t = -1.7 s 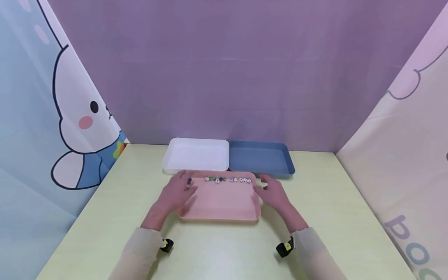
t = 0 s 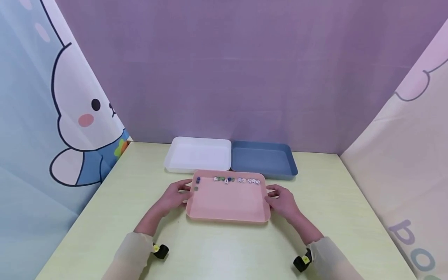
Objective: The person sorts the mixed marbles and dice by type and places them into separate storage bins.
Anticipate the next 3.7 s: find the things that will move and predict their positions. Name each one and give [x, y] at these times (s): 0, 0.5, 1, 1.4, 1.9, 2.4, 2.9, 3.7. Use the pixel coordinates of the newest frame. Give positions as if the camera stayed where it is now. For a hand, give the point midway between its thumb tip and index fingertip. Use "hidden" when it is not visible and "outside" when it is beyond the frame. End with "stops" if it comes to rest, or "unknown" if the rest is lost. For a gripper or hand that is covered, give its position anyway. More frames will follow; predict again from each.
white die: [216, 179] [216, 179] [216, 179] [216, 179] [216, 179] [216, 179] [215, 174] [214, 167]
right hand: [264, 194] [265, 194] [261, 183] [238, 175] [217, 176] [218, 179] [216, 179] [212, 169]

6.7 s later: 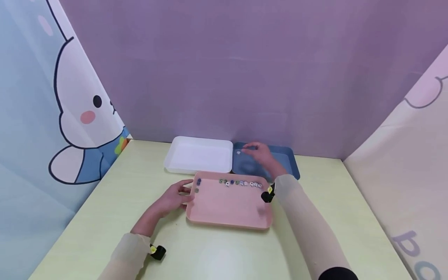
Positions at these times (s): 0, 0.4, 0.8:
right hand: [241, 149] [239, 159] [227, 175]

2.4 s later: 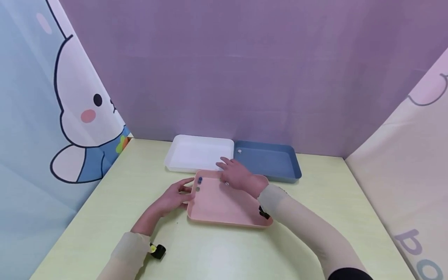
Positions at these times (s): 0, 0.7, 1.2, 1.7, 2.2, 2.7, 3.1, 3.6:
white die: [227, 184] [224, 170] [231, 160] [241, 153] [249, 146] [247, 146] [247, 156] [247, 156]
right hand: [225, 183] [223, 171] [230, 161] [240, 154] [247, 147] stops

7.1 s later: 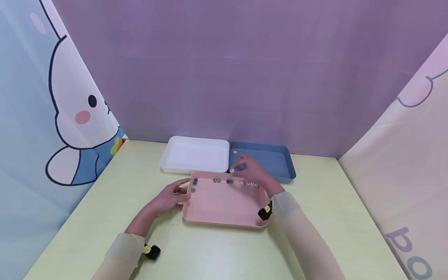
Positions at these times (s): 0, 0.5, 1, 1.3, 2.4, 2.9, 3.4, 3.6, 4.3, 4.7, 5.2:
white die: [232, 170] [240, 157] [249, 150] [252, 150] [250, 158] stops
right hand: [230, 173] [238, 159] [247, 151] [250, 152] [250, 148] [248, 151] [241, 166] [239, 173] [243, 181] stops

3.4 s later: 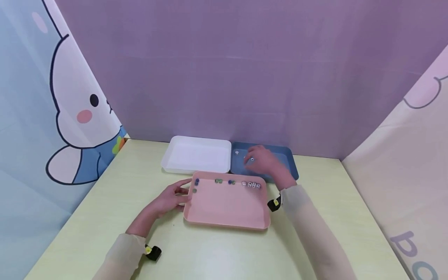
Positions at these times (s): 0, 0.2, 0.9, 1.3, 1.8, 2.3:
right hand: [244, 166] [241, 173] [245, 181] [245, 183] [245, 183] [236, 182]

